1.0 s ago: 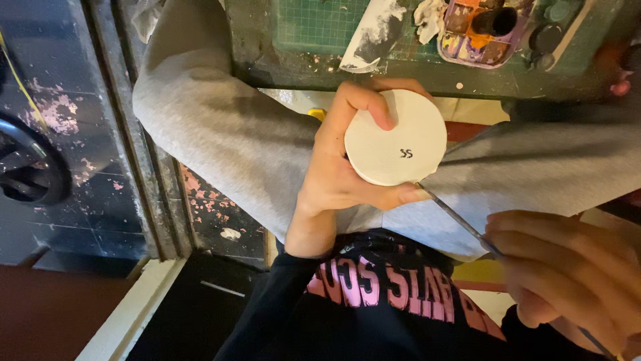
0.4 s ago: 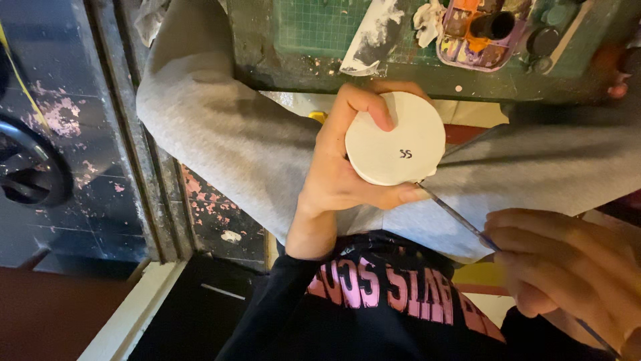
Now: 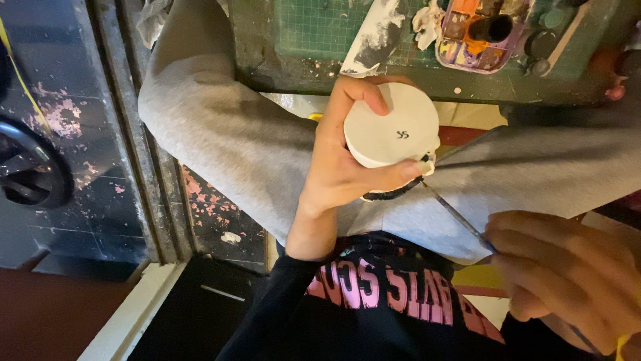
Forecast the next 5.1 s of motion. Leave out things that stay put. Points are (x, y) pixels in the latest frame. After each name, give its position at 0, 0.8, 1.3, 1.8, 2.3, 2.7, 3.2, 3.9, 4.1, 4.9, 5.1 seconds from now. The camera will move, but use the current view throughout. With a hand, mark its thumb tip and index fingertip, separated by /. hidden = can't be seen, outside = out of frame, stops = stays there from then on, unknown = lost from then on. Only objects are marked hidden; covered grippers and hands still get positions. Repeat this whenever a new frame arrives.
white plaster figurine with black painted hair: (394, 143) (399, 156) (420, 141) (440, 143) (425, 169) (427, 181) (425, 164) (429, 141) (429, 140) (399, 155) (383, 178)
thin paintbrush: (495, 250) (518, 205) (537, 165) (584, 144) (518, 176) (508, 190) (540, 119) outside outside (616, 78) (585, 166)
left hand: (421, 172)/(378, 119) (372, 101)/(379, 86) (349, 62)/(404, 61) (368, 84)/(384, 59) (412, 100)/(411, 49) (425, 117)/(446, 95) (433, 102)/(447, 84) (447, 84)/(455, 70) (445, 82)/(453, 69) (442, 100)/(453, 89) (435, 132)/(448, 120)
right hand: (504, 273)/(501, 242) (544, 264)/(558, 220) (576, 241)/(579, 201) (611, 212)/(583, 178) (547, 226)/(532, 198) (535, 235)/(514, 211) outside outside outside outside/(635, 71) outside/(615, 148)

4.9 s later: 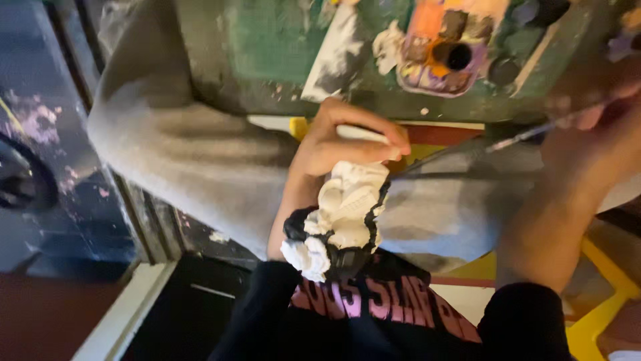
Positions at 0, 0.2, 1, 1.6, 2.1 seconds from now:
white plaster figurine with black painted hair: (346, 206) (333, 225) (332, 218) (308, 217) (306, 241)
thin paintbrush: (566, 118) (535, 201) (411, 296) (474, 306) (503, 265)
left hand: (386, 153)/(398, 140) (378, 186)/(392, 172) (371, 171)/(380, 162) (348, 197)/(363, 186) (342, 216)/(353, 203)
right hand: (631, 95)/(583, 112) (604, 184)/(562, 186) (420, 340)/(423, 294) (467, 328)/(462, 295) (538, 294)/(545, 264)

